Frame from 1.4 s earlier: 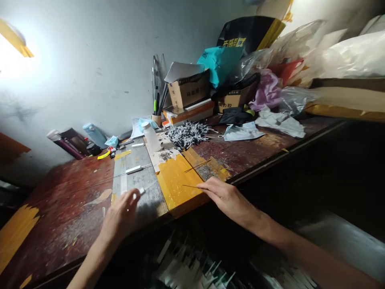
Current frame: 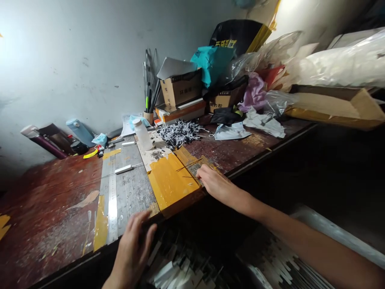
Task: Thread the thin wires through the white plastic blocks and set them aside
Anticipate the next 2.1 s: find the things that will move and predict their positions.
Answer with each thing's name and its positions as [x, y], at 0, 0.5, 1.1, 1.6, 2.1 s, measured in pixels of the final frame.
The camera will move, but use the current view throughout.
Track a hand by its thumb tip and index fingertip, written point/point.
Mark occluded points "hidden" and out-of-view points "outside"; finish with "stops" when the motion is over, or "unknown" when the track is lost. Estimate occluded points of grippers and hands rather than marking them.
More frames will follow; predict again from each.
white plastic block with thin stem: [123, 169] [131, 176] [150, 247] [153, 245] [157, 241]
thin dark wire: [190, 177] [179, 196] hidden hidden hidden
left hand: [152, 226]/[151, 211] [131, 182]/[133, 182] [148, 247]/[152, 254] [154, 246]/[155, 251] [160, 244]/[153, 246]
right hand: [205, 176]/[198, 180] [193, 202]/[184, 201] [169, 247]/[161, 255] [173, 249]/[169, 260] [176, 247]/[175, 256]

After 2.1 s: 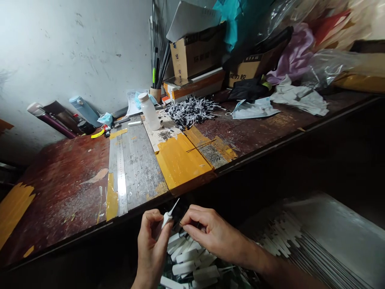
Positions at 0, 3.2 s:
white plastic block with thin stem: [167, 219] [123, 277]
left hand: [169, 221]/[162, 223] [131, 273]/[140, 272]
right hand: [186, 225]/[185, 234] [178, 218]/[172, 229]

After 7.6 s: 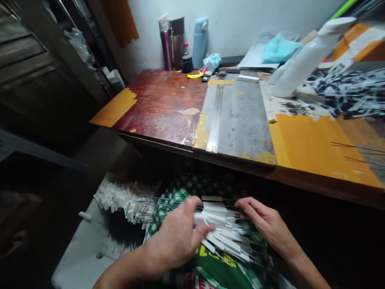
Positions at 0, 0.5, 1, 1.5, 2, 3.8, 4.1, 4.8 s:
white plastic block with thin stem: [202, 218] [208, 209] [214, 201] [222, 208] [225, 209] outside stops
white plastic block with thin stem: hidden hidden hidden hidden hidden [231, 186] [255, 210] [248, 215]
right hand: [238, 201]/[232, 205] [237, 219]/[224, 207] [244, 228]/[231, 225] [260, 241]/[254, 248] [261, 240]/[259, 246] [356, 269]/[319, 239] [285, 247]/[270, 247] [271, 249]/[277, 257]

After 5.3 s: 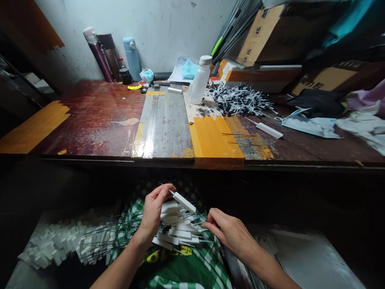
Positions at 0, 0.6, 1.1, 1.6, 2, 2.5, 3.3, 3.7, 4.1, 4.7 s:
white plastic block with thin stem: [184, 202] [190, 207] [190, 207] [190, 209] [190, 210] [190, 208] [191, 211] [192, 210] [189, 210] [187, 208]
left hand: [167, 186]/[172, 187] [172, 189]/[177, 190] [179, 192]/[179, 197] [176, 188]/[180, 189] [180, 191]/[183, 192] [179, 191]/[181, 192] [179, 193]/[182, 194] [182, 195]/[183, 192] [186, 199]/[180, 187] [175, 189]/[180, 189]
right hand: [205, 222]/[211, 227] [200, 218]/[199, 213] [199, 216]/[195, 215] [201, 222]/[200, 234] [201, 224]/[205, 231] [203, 221]/[200, 225] [205, 227]/[211, 232] [205, 226]/[213, 232] [201, 224]/[201, 233] [202, 224]/[199, 231]

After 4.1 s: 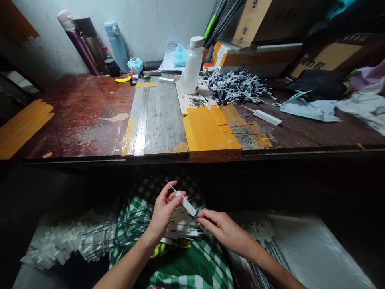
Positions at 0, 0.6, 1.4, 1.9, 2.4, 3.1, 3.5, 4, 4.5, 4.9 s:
white plastic block with thin stem: [187, 205] [184, 203] [252, 136] [265, 117] stops
white plastic block with thin stem: hidden hidden hidden hidden [151, 189] [180, 196] [179, 196] [259, 119] stops
white plastic block with thin stem: hidden hidden hidden hidden hidden hidden hidden hidden [181, 197] [162, 189]
left hand: [182, 195]/[176, 182] [170, 186]/[175, 185] [170, 200]/[170, 199] unknown
right hand: [198, 218]/[198, 227] [199, 219]/[197, 225] [278, 157]/[272, 156] [279, 129]/[274, 127] [213, 202]/[198, 193] [199, 211]/[204, 214] [200, 211]/[197, 214] [291, 144]/[286, 144] [264, 143]/[257, 142] [220, 194]/[206, 178]

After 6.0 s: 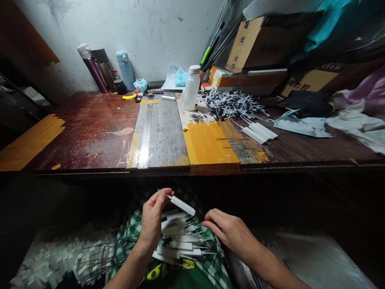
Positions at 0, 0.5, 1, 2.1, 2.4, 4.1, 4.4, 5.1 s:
white plastic block with thin stem: [183, 206] [185, 206] [185, 210] [187, 210] [185, 210] [299, 114] [284, 127] [272, 128]
white plastic block with thin stem: hidden hidden hidden hidden hidden hidden [177, 208] [185, 207]
left hand: [165, 191]/[170, 191] [167, 192]/[173, 192] [169, 194]/[174, 194] [172, 195]/[177, 196] [182, 200]/[174, 192] unknown
right hand: [205, 220]/[207, 226] [206, 221]/[212, 228] [204, 232]/[206, 239] [205, 233]/[214, 239] [201, 237]/[205, 240] [315, 131]/[306, 139] [291, 136]/[282, 136] [204, 218]/[198, 220]

